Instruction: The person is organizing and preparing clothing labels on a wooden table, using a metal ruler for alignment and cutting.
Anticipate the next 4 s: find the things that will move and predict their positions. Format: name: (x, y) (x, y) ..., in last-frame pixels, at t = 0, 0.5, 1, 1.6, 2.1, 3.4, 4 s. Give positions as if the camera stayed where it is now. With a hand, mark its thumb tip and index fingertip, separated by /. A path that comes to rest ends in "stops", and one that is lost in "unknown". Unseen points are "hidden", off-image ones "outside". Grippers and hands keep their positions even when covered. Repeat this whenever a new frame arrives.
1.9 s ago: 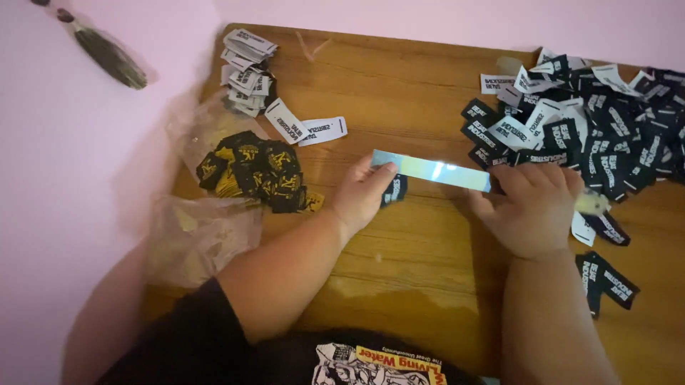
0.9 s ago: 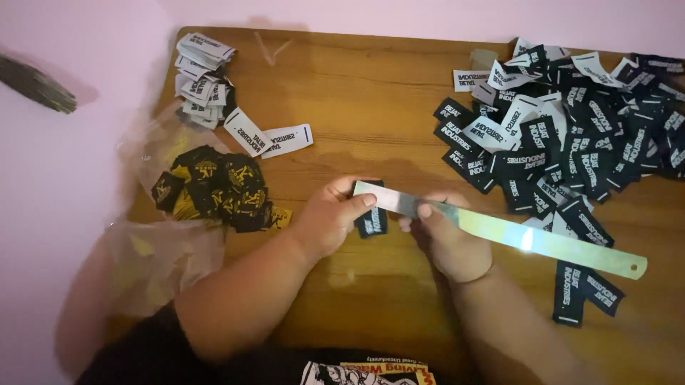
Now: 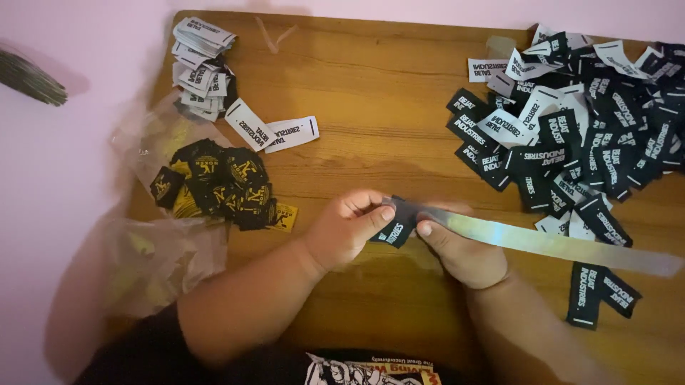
metal ruler: (535, 240) (547, 240) (542, 237) (540, 229) (541, 232) (542, 229) (538, 224)
right hand: (412, 219)/(415, 207) (427, 213)/(424, 208) (422, 214)/(416, 214) (426, 217)/(414, 218) (426, 221)/(415, 221) (428, 231)/(423, 225) (430, 229)/(421, 219)

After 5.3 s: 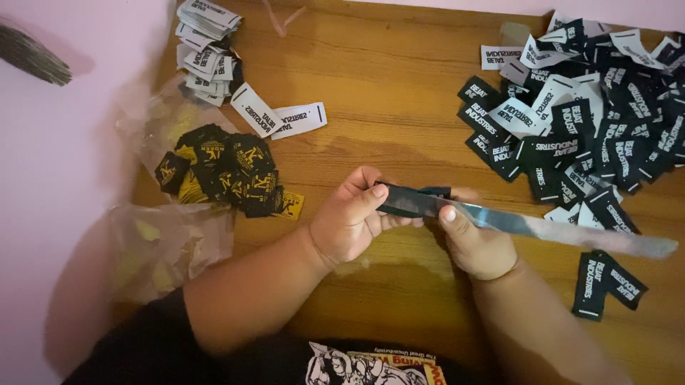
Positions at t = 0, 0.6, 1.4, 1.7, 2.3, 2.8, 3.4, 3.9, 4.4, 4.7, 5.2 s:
metal ruler: (527, 226) (539, 211) (538, 211) (538, 209) (536, 207) (532, 198) (533, 194) (534, 195) (534, 194) (568, 190) (544, 204)
black woven label with white reverse: (413, 201) (418, 200) (420, 196) (421, 195) (421, 195) (425, 194) (426, 192) (426, 193) (426, 200) (432, 223) (404, 217)
left hand: (390, 189)/(379, 189) (397, 198)/(391, 184) (391, 189)/(387, 175) (390, 188)/(388, 175) (390, 188)/(390, 175) (392, 187)/(389, 174) (391, 186)/(390, 173) (392, 187)/(390, 174) (394, 196)/(392, 184) (414, 224)/(421, 189) (408, 208)/(410, 194)
right hand: (435, 210)/(421, 191) (438, 199)/(438, 184) (448, 204)/(438, 183) (448, 205)/(440, 185) (448, 203)/(437, 185) (468, 203)/(449, 182) (467, 203)/(456, 176) (467, 200)/(457, 178) (466, 202)/(455, 182) (434, 223)/(421, 194) (463, 213)/(453, 180)

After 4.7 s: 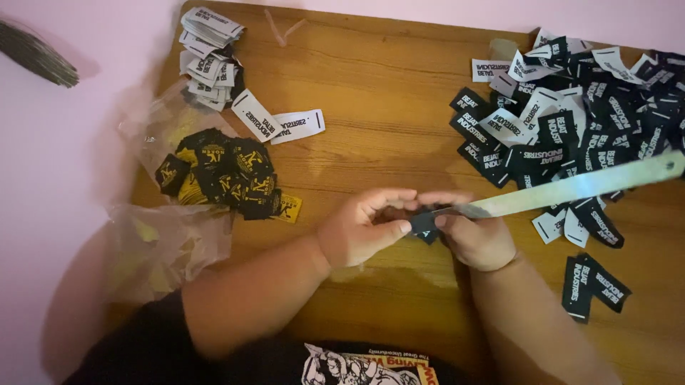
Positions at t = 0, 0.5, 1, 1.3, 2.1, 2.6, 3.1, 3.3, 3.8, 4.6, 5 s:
metal ruler: (551, 194) (530, 207) (546, 227) (545, 225) (546, 224) (544, 220) (543, 220) (545, 219) (536, 211) (536, 193) (530, 220)
black woven label with white reverse: (425, 225) (398, 219) (405, 223) (406, 226) (408, 221) (408, 221) (407, 221) (409, 221) (411, 234) (401, 232) (390, 202)
left hand: (408, 226)/(414, 193) (403, 211)/(404, 197) (403, 215)/(404, 202) (401, 219)/(400, 210) (404, 216)/(400, 206) (400, 212)/(400, 201) (401, 211)/(401, 199) (401, 210)/(401, 198) (404, 227)/(414, 208) (406, 210)/(386, 202) (388, 194)/(374, 183)
right hand: (427, 225)/(414, 197) (454, 216)/(445, 184) (417, 214)/(420, 202) (416, 212)/(419, 196) (422, 214)/(421, 201) (428, 212)/(424, 203) (432, 212)/(427, 207) (434, 212)/(429, 208) (417, 226)/(420, 223) (466, 204)/(432, 180) (443, 200)/(434, 174)

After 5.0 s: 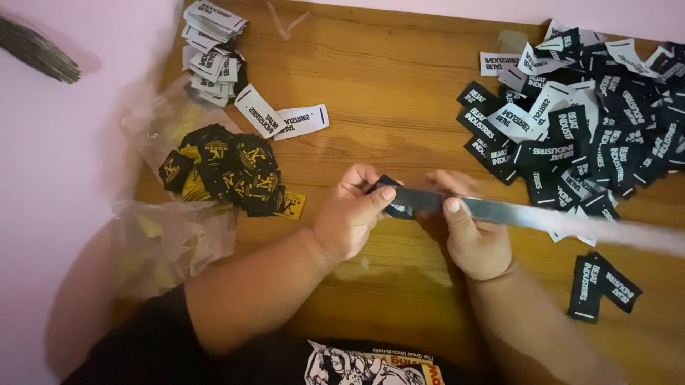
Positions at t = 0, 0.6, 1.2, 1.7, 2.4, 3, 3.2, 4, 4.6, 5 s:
metal ruler: (541, 219) (543, 206) (538, 207) (531, 206) (532, 202) (534, 203) (533, 204) (536, 179) (534, 198) (549, 206)
black woven label with white reverse: (396, 200) (423, 198) (421, 197) (422, 198) (422, 198) (423, 198) (423, 197) (413, 215) (395, 210) (399, 211)
left hand: (393, 192)/(379, 180) (393, 196)/(388, 182) (398, 198)/(392, 180) (393, 194)/(387, 180) (395, 193)/(388, 179) (393, 191)/(386, 179) (393, 192)/(386, 179) (399, 201)/(407, 184) (391, 196)/(395, 189) (408, 202)/(409, 186)
right hand: (451, 198)/(441, 171) (435, 204)/(438, 195) (443, 200)/(438, 206) (444, 202)/(437, 197) (450, 201)/(441, 198) (450, 204)/(439, 197) (450, 203)/(439, 194) (436, 214)/(432, 186) (442, 206)/(441, 183) (439, 211)/(443, 185)

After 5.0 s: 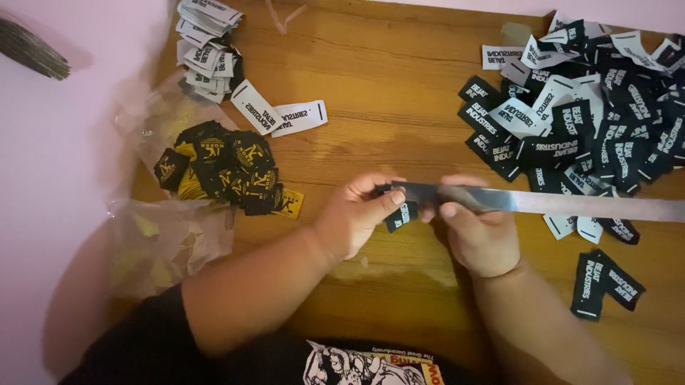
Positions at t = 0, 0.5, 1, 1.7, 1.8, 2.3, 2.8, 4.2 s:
metal ruler: (551, 203) (547, 206) (543, 219) (538, 237) stops
black woven label with white reverse: (398, 209) (406, 214) (369, 191) (433, 208) (431, 201) (418, 193) (413, 192) (413, 183)
left hand: (408, 199)/(408, 183) (407, 205)/(418, 188) (376, 172)/(375, 166) (406, 220)/(414, 213) (397, 198)/(406, 190) (394, 187)/(392, 178) (381, 173)/(381, 176) (379, 173)/(376, 162)
right hand: (439, 208)/(443, 182) (423, 208)/(420, 207) (500, 200)/(447, 204) (429, 203)/(426, 201) (437, 194)/(437, 189) (445, 191)/(437, 189) (441, 188)/(440, 196) (448, 183)/(446, 187)

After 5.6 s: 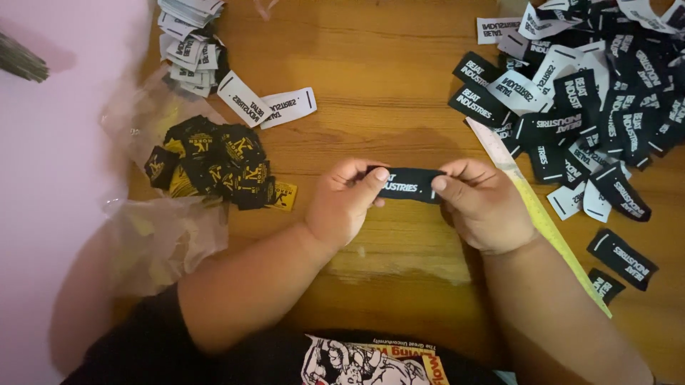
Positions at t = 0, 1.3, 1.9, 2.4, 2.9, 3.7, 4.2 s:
black woven label with white reverse: (408, 184) (407, 180) (391, 200) (406, 189) (614, 120) hidden hidden
left hand: (383, 174)/(384, 168) (371, 164)/(373, 169) (407, 212)/(418, 170) (386, 177)/(385, 170) (404, 193)/(409, 187) (290, 103)/(291, 96) (308, 126)/(296, 105)
right hand: (433, 183)/(438, 176) (439, 179)/(442, 171) (418, 206)/(399, 196) (425, 200)/(425, 184) (589, 156)/(615, 123) (532, 207)/(516, 199) (538, 216)/(514, 198)

